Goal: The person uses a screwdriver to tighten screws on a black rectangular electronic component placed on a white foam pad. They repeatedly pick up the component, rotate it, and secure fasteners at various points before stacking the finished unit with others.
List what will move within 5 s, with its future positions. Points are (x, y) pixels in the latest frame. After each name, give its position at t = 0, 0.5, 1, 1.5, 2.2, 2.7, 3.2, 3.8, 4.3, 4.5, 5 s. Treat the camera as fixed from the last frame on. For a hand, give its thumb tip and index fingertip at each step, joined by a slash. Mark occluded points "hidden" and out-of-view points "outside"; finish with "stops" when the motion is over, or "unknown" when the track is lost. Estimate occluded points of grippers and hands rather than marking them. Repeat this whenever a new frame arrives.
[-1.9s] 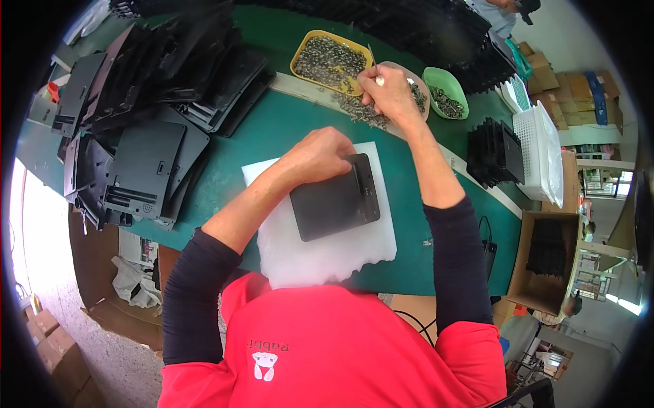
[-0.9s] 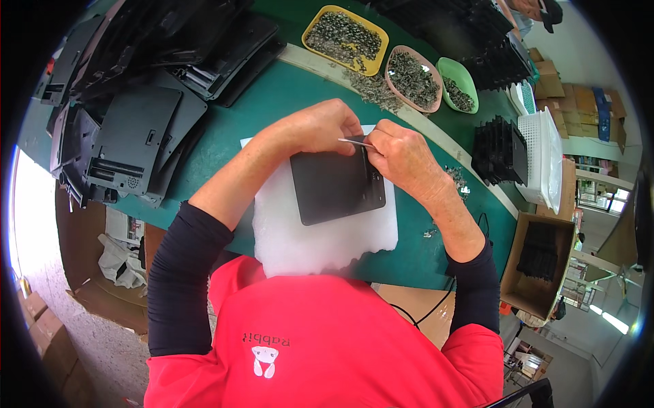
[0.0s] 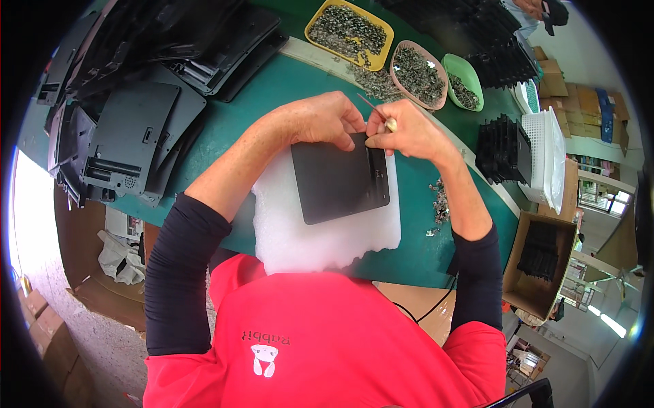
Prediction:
black plastic panel: (341, 181) (339, 177) (339, 179) (330, 173) (327, 174) (332, 196) (329, 197) (327, 202) (336, 200) (335, 200) (332, 208)
yellow-handled screwdriver: (386, 120) (391, 114) (397, 133) (370, 161) (367, 154) (368, 171) (359, 166) (367, 177) (373, 186) (371, 185) hidden
left hand: (347, 148)/(359, 136) (345, 147)/(356, 131) (359, 141)/(356, 137) (361, 133)/(353, 134) (359, 133)/(352, 135) (344, 152)/(340, 150) (339, 153)/(337, 150) (341, 150)/(337, 148) (359, 171)/(348, 142) stops
right hand: (370, 144)/(376, 138) (373, 142)/(376, 132) (393, 144)/(394, 141) (381, 186)/(379, 166) (366, 177)/(375, 161) (385, 194)/(376, 169) (374, 194)/(367, 164) (367, 185)/(365, 182) (388, 216)/(381, 187) (385, 215)/(378, 184) (383, 215)/(377, 188)

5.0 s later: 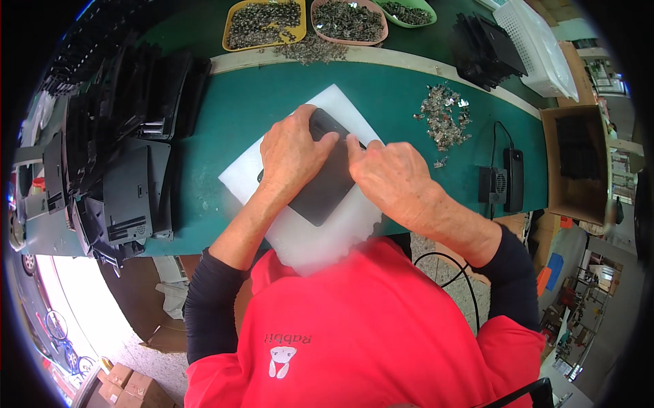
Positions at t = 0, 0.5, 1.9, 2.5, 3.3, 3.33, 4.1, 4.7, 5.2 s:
black plastic panel: (323, 178) (309, 159) (303, 163) stops
yellow-handled screwdriver: hidden hidden (355, 182) (362, 178) (374, 171) (372, 171) (347, 90) (353, 149) (352, 113)
left hand: (332, 136)/(312, 115) (314, 122)/(313, 104) (337, 197)/(336, 187) (336, 192)/(328, 178) (340, 197)/(336, 184) (340, 197)/(335, 184) (347, 193)/(340, 158) (344, 195)/(341, 171) (348, 188)/(346, 160)
right hand: (371, 164)/(353, 141) (363, 151)/(365, 149) (370, 186)/(368, 185) (383, 176)/(378, 174) (353, 169)/(353, 154) (353, 168)/(352, 153) (330, 98)/(334, 95) (338, 144)/(337, 137) (336, 118)/(339, 124)

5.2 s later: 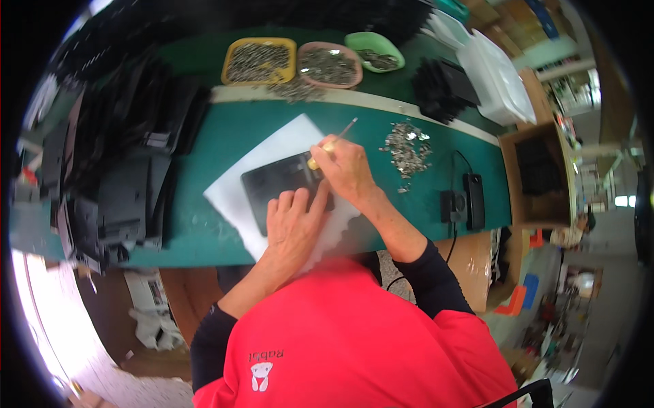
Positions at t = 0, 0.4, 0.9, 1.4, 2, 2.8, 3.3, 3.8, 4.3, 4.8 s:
black plastic panel: (283, 186) (319, 153) (363, 147) (478, 72) (445, 79) (452, 80) stops
black plastic panel: (124, 197) (124, 197) (124, 197) (124, 197) (124, 197) (147, 209) (326, 201) (311, 180) (309, 179) (314, 186)
yellow-handled screwdriver: (329, 147) (354, 155) (398, 197) hidden hidden (430, 143) (385, 128) (390, 135) (355, 143) (351, 140)
small metal clip: hidden hidden hidden hidden hidden hidden hidden (364, 143) (328, 155) (323, 150)
left hand: (324, 213)/(323, 186) (325, 172)/(322, 153) (324, 103)/(342, 98) (345, 137)/(346, 137) (263, 122)/(260, 116) (156, 240)/(118, 198) (292, 225)/(331, 195) (292, 219)/(308, 188) (329, 225)/(316, 192) (318, 209)/(305, 177)
right hand: (316, 151)/(318, 157) (341, 163)/(328, 162) (398, 174)/(390, 169) (484, 87)/(489, 81) (448, 88)/(456, 84) (419, 142)/(419, 139) (388, 137)/(389, 137) (366, 140)/(366, 142) (332, 151)/(328, 153) (327, 151)/(325, 148)

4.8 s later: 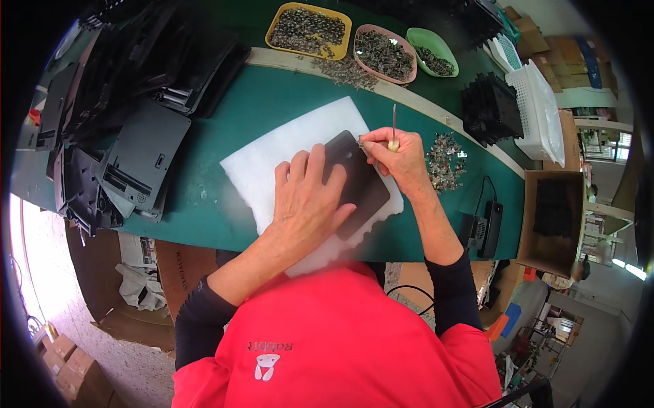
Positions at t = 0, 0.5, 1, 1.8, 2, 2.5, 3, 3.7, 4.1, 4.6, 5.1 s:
yellow-handled screwdriver: (393, 142) (385, 142) (358, 151) (369, 150) (374, 148) (384, 138) (374, 143) (371, 129) (369, 132) (372, 147) (342, 143)
left hand: (343, 208)/(338, 171) (345, 209)/(340, 172) (343, 204)/(340, 169) (338, 160)/(342, 152) (336, 154)/(341, 144) (344, 168)/(333, 131) (345, 178)/(334, 137) (349, 177)/(337, 143) (351, 178)/(335, 147) (330, 163)/(313, 139) (327, 166)/(314, 132)
right hand: (365, 147)/(363, 142) (363, 144)/(363, 138) (353, 151)/(360, 148) (357, 151)/(357, 143) (357, 148)/(358, 139) (366, 138)/(369, 140) (362, 141)/(367, 140) (357, 141)/(363, 142) (350, 142)/(358, 141) (383, 165)/(372, 145) (366, 168)/(347, 138)

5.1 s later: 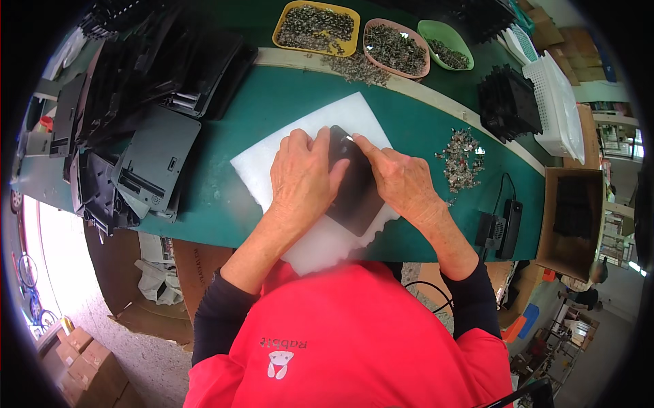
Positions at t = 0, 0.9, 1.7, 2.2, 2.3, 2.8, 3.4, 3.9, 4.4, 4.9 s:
left hand: (340, 165)/(326, 130) (341, 162)/(325, 129) (340, 162)/(328, 133) (343, 167)/(342, 139) (344, 167)/(345, 142) (340, 158)/(330, 136) stops
right hand: (380, 166)/(359, 136) (372, 160)/(355, 134) (360, 170)/(354, 141) (352, 172)/(356, 159) (353, 173)/(357, 168) (371, 171)/(359, 139) (367, 172)/(360, 138) (367, 175)/(360, 139) (360, 172)/(363, 152) (381, 168)/(362, 137)

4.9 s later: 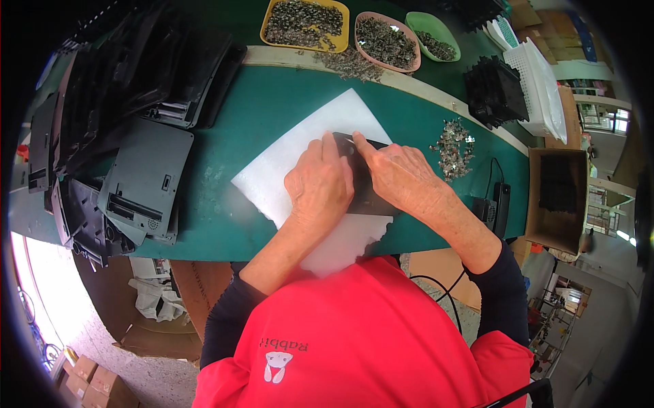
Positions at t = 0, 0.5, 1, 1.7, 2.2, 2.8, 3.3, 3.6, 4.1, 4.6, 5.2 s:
black plastic panel: (359, 175) (362, 178) (357, 201) (356, 208) (344, 187) (346, 200) (346, 200) (346, 200) (346, 200) (328, 194) (338, 184)
yellow-handled screwdriver: (354, 141) (369, 149) (384, 157) (388, 181) (376, 169) (417, 132) (399, 141) (402, 148) (394, 161) (371, 141) (412, 174)
left hand: (341, 162)/(329, 134) (341, 162)/(330, 134) (337, 164)/(338, 142) (361, 159)/(361, 145) (342, 76)/(337, 73) (358, 98)/(353, 94) (362, 145)/(358, 136) (374, 159)/(377, 148) (370, 156)/(362, 154) (323, 173)/(301, 161) (343, 157)/(339, 135)
right hand: (381, 166)/(359, 135) (368, 159)/(361, 145) (377, 164)/(385, 172) (374, 173)/(383, 190) (369, 172)/(377, 191) (396, 120)/(389, 123) (374, 140)/(371, 140) (382, 146)/(378, 150) (378, 149)/(368, 152) (365, 145)/(357, 145) (398, 173)/(393, 171)

